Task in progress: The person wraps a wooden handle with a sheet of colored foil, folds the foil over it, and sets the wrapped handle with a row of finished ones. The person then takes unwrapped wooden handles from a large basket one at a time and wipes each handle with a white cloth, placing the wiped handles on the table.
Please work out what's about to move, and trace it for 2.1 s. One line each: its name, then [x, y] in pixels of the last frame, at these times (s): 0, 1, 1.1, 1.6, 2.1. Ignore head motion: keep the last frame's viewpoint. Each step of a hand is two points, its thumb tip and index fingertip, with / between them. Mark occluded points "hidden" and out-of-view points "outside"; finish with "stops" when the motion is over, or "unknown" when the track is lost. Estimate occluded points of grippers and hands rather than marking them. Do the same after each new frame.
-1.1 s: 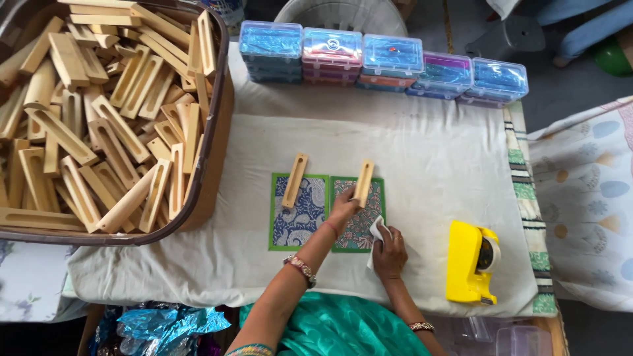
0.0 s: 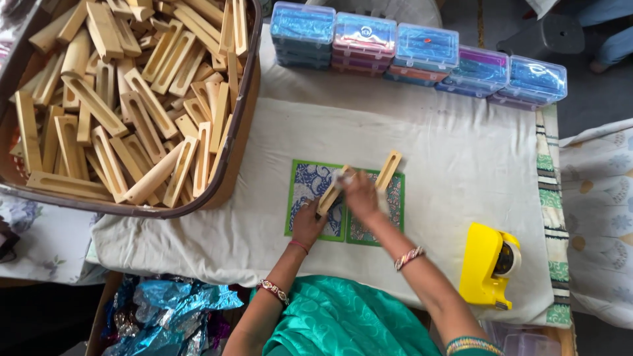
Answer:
white cloth: [362, 189] [368, 203] [360, 214] [336, 193] [327, 216]
left hand: [326, 215]/[321, 198] [327, 217]/[320, 198] [326, 218]/[320, 199] [326, 217]/[319, 200] [317, 198]/[325, 200]
right hand: [350, 186]/[340, 181] [346, 196]/[337, 192] [334, 207]/[329, 202] [341, 201]/[331, 186] [326, 225]/[315, 208]

